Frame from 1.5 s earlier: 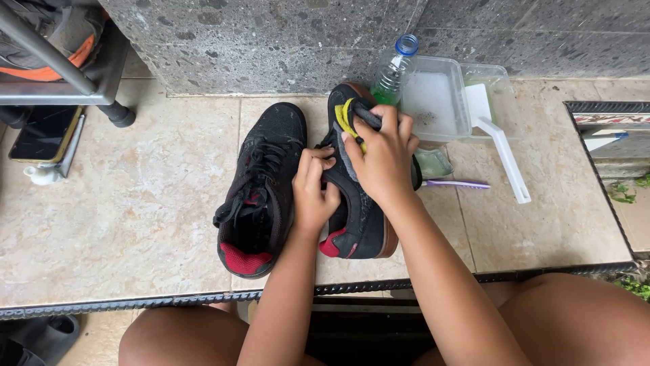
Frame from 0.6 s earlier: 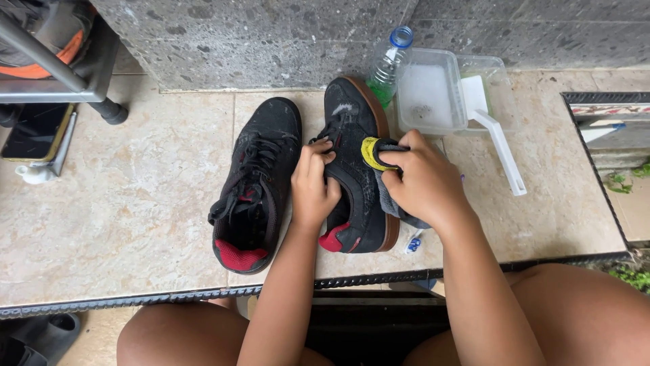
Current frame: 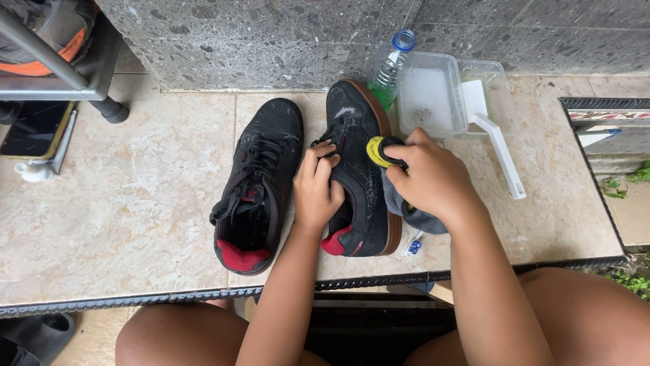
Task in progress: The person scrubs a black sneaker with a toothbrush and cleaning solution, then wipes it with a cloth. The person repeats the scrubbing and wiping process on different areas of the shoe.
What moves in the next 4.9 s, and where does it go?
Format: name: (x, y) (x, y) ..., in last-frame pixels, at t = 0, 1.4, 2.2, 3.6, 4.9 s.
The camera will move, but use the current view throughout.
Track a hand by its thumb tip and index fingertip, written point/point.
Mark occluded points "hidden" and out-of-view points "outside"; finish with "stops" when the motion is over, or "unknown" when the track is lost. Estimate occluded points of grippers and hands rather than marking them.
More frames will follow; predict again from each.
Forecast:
yellow and grey cloth: (392, 175) (404, 222) (284, 106) stops
purple and white toothbrush: hidden hidden hidden (446, 202) (461, 162)
left hand: (325, 169)/(338, 161) (325, 168)/(337, 162) (332, 178)/(342, 154) (340, 160)/(338, 151) (339, 160)/(343, 142)
right hand: (398, 169)/(383, 159) (404, 214)/(388, 220) (326, 91)/(322, 86) (452, 180)/(451, 191) (480, 159)/(479, 159)

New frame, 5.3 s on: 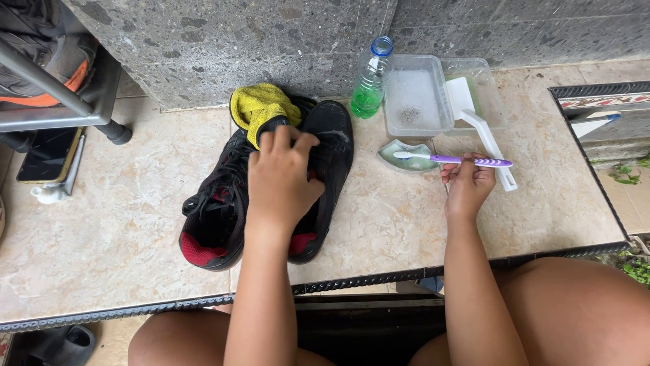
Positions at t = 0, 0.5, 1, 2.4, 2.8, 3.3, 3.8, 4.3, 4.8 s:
black sneaker with red heel and gum sole: (325, 173) (314, 166) (335, 182) (352, 199) (351, 189) (352, 185) (350, 173) (353, 161) (352, 160)
purple and white toothbrush: (452, 159) (449, 160) (448, 166) (452, 163) (449, 160) (466, 162) (425, 188) (416, 187) (418, 188)
left hand: (307, 188)/(313, 149) (333, 163)/(308, 140) (332, 180)/(318, 155) (332, 167)/(327, 171) (327, 163)/(327, 167) (324, 165)/(330, 158) (330, 152)/(326, 138) (327, 143)/(322, 122) (360, 167)/(325, 122)
right hand: (469, 156)/(469, 157) (463, 156)/(463, 157) (462, 160)/(458, 161) (466, 155)/(468, 155) (463, 154)/(461, 156) (488, 158)/(486, 160) (443, 167)/(433, 174) stops

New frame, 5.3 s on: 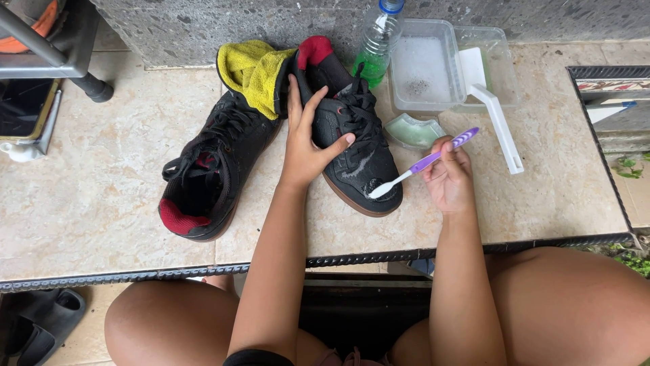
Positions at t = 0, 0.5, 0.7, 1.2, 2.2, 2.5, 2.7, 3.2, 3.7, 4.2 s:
purple and white toothbrush: (424, 163) (428, 159) (419, 165) (420, 165) (414, 171) (418, 172) (415, 174) (422, 171) (422, 168) (426, 167)
left hand: (354, 134)/(326, 86) (354, 135)/(327, 93) (351, 136)/(328, 98) stops
right hand: (451, 142)/(438, 149) (455, 140)/(443, 147) (442, 144)/(430, 153) (441, 143)/(429, 152) (431, 149)/(422, 160) (435, 149)/(427, 160) (432, 152)/(424, 161) (442, 148)/(431, 159) (443, 146)/(432, 155) (446, 146)/(437, 154)

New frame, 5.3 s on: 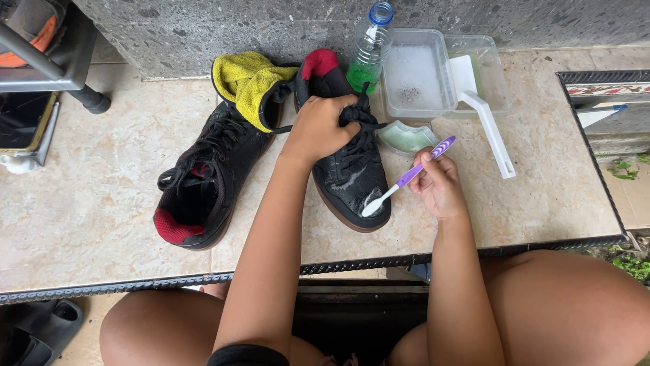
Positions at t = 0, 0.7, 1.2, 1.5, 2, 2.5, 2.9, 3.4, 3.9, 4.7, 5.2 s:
purple and white toothbrush: (409, 176) (407, 179) (416, 172) (421, 166) (449, 151) (418, 169) (410, 174) (413, 172) (415, 168) (395, 171) (393, 165)
left hand: (353, 125)/(357, 100) (340, 133)/(332, 116) (332, 133)/(321, 115) (343, 135)/(335, 117) (345, 129)/(332, 106) (345, 123)/(324, 103) (337, 127)/(327, 99) (340, 127)/(328, 98) (339, 129)/(328, 99) (342, 129)/(332, 98) (344, 133)/(335, 100)
right hand: (426, 153)/(417, 163) (423, 158)/(415, 166) (435, 151)/(426, 160) (441, 147)/(432, 155) (466, 147)/(457, 150) (440, 148)/(433, 156) (434, 155)/(423, 162) (438, 155)/(427, 161) (439, 154)/(428, 159) (414, 154)/(404, 161) (409, 148)/(399, 156)

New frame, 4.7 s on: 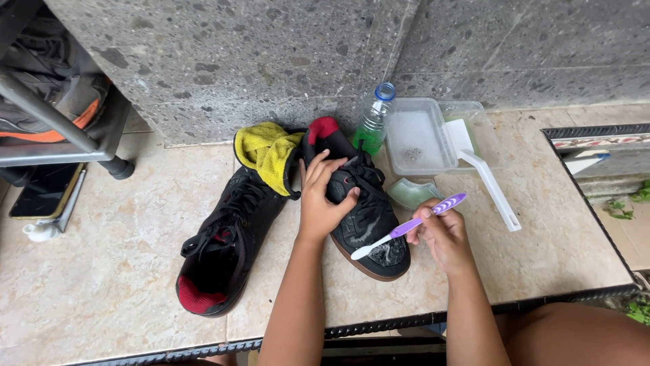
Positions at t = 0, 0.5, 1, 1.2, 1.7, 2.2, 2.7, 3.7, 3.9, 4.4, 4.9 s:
purple and white toothbrush: (408, 226) (407, 222) (400, 220) (401, 218) (394, 219) (383, 219) (434, 200) (413, 214) (411, 212) (412, 219) (421, 226)
right hand: (425, 210)/(416, 216) (421, 206)/(412, 213) (411, 207)/(403, 215) (413, 206)/(403, 214) (397, 206)/(392, 218) (382, 206)/(379, 219) (457, 182)/(449, 189) (430, 194)/(418, 206) (428, 192)/(415, 203) (428, 196)/(417, 208) (436, 197)/(427, 212)

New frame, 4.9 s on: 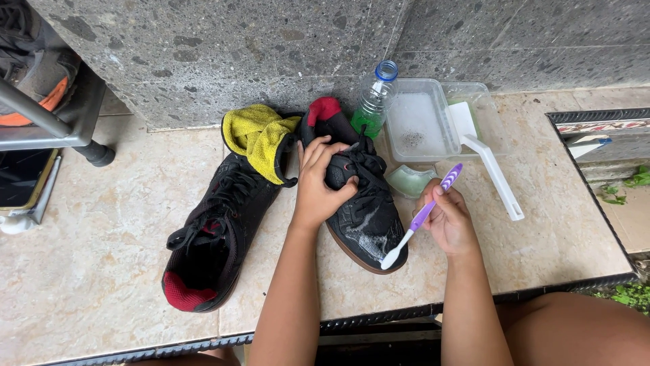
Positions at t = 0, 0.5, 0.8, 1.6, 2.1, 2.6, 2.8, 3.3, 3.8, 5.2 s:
black sneaker with red heel and gum sole: (356, 188) (357, 189) (358, 188) (357, 189) (357, 188) (358, 188) (359, 188) (358, 187) (360, 187) (386, 183)
yellow and grey cloth: (259, 139) (259, 139) (259, 139) (259, 139) (259, 139) (259, 139) (259, 139) (259, 139) (259, 139) (393, 255)
purple and white toothbrush: (421, 216) (420, 206) (424, 212) (469, 188) (438, 209) (447, 205) (448, 205) (439, 210) (467, 192) (509, 240)
left hand: (357, 181)/(349, 150) (358, 181)/(349, 150) (358, 182)/(349, 150) (358, 181)/(349, 151) (358, 181)/(349, 151) (358, 180)/(349, 151) (358, 181)/(349, 151) (358, 180)/(349, 151) (355, 175)/(354, 153) (393, 233)/(421, 221)
right hand: (438, 186)/(428, 201) (443, 187)/(430, 196) (445, 187)/(433, 197) (494, 186)/(480, 187) (463, 187)/(449, 197) (472, 186)/(459, 196) (473, 186)/(461, 195) (461, 185)/(449, 197) (498, 189)/(482, 191) (424, 231)/(420, 223)

